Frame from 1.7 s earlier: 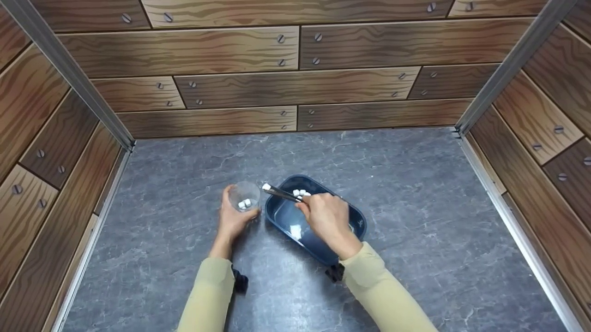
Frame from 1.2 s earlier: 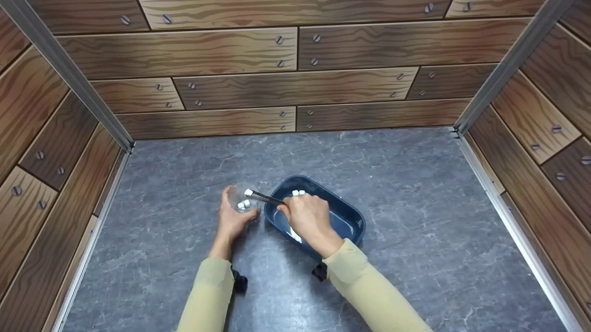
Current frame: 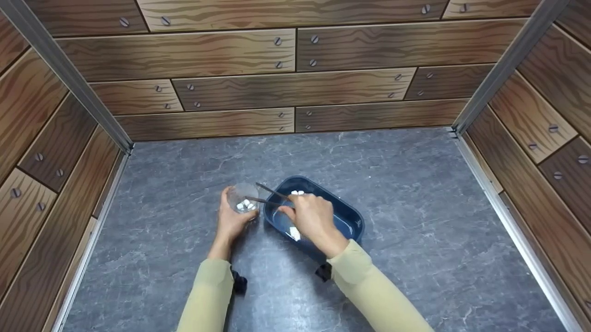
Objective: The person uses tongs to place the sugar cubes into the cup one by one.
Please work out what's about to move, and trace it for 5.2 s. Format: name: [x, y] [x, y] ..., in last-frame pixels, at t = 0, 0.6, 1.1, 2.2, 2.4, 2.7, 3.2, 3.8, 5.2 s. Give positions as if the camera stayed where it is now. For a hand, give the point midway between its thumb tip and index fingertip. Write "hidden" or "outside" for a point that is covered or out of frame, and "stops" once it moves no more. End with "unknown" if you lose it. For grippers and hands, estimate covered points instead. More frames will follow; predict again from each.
dark tongs: [274, 198] [304, 205] [319, 216] [330, 234] [331, 233] [331, 230] [332, 232] [334, 233] [328, 214]
right hand: [293, 208] [322, 216] [338, 224] [346, 239] [346, 238] [346, 237] [348, 239] [351, 239] [345, 224]

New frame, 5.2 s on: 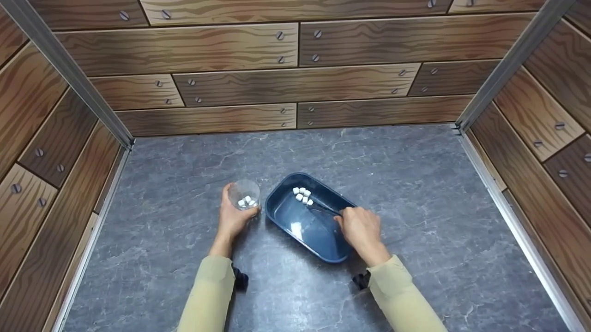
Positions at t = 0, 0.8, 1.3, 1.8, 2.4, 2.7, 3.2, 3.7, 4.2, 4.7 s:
dark tongs: [330, 211] [299, 203] [276, 201] [301, 195] [320, 207] [323, 211] stops
white sugar cube: [310, 202] [273, 192] hidden hidden hidden hidden hidden hidden hidden hidden
right hand: [347, 221] [316, 218] [297, 213] [321, 206] [337, 215] [340, 220] stops

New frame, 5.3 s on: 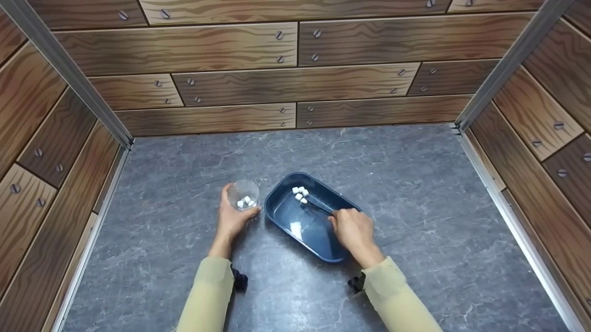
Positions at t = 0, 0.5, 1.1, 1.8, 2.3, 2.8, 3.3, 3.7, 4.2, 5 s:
dark tongs: [323, 210] [322, 209] [314, 207] [288, 200] [281, 198] [310, 198] [319, 205] stops
white sugar cube: [303, 200] [302, 198] [292, 193] [264, 188] hidden hidden hidden hidden hidden hidden
right hand: [340, 222] [339, 222] [332, 221] [307, 216] [300, 211] [329, 208] [335, 214] [334, 217] stops

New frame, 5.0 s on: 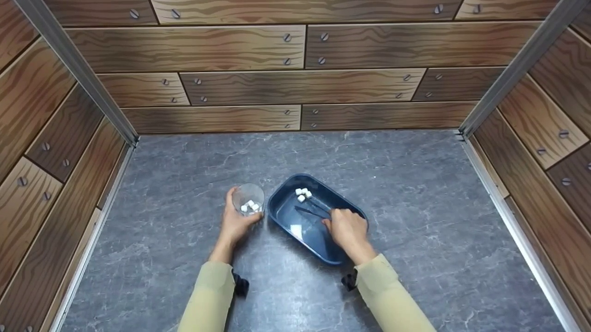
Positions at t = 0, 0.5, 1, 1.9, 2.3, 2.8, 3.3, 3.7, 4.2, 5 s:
dark tongs: [319, 210] [321, 208] [321, 207] [318, 205] [312, 203] [303, 202] [285, 203] [280, 204] [300, 199] [323, 205]
white sugar cube: [301, 197] [301, 197] [302, 196] [296, 193] [289, 191] [279, 189] [261, 190] hidden hidden hidden
right hand: [334, 222] [338, 222] [338, 220] [336, 219] [329, 218] [321, 218] [306, 220] [301, 217] [319, 212] [338, 212]

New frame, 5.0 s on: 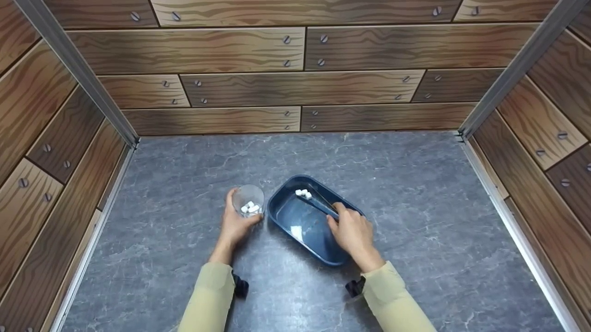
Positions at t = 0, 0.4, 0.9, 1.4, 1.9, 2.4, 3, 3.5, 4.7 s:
dark tongs: [323, 206] [323, 207] [323, 209] [322, 208] [322, 208] [323, 206] [324, 205] [321, 204] [281, 205]
white sugar cube: [308, 196] [308, 196] [308, 196] [308, 196] [308, 196] [308, 194] [308, 193] [306, 191] [260, 190]
right hand: [338, 213] [340, 216] [339, 217] [337, 217] [337, 217] [338, 218] [338, 214] [336, 217] [299, 218]

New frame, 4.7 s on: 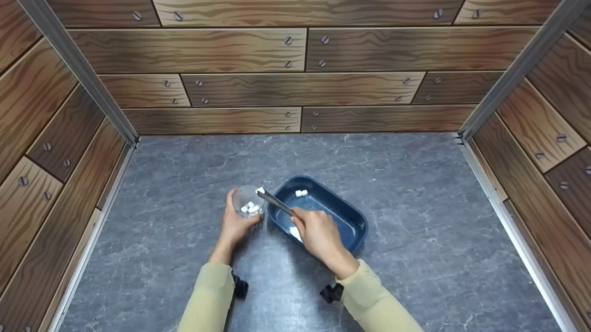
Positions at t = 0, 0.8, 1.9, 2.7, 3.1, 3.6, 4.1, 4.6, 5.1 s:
dark tongs: [282, 206] [284, 200] [320, 203] stops
right hand: [299, 219] [302, 215] [335, 212] [336, 213] [336, 213] [333, 214] [334, 213] [335, 214] [337, 217]

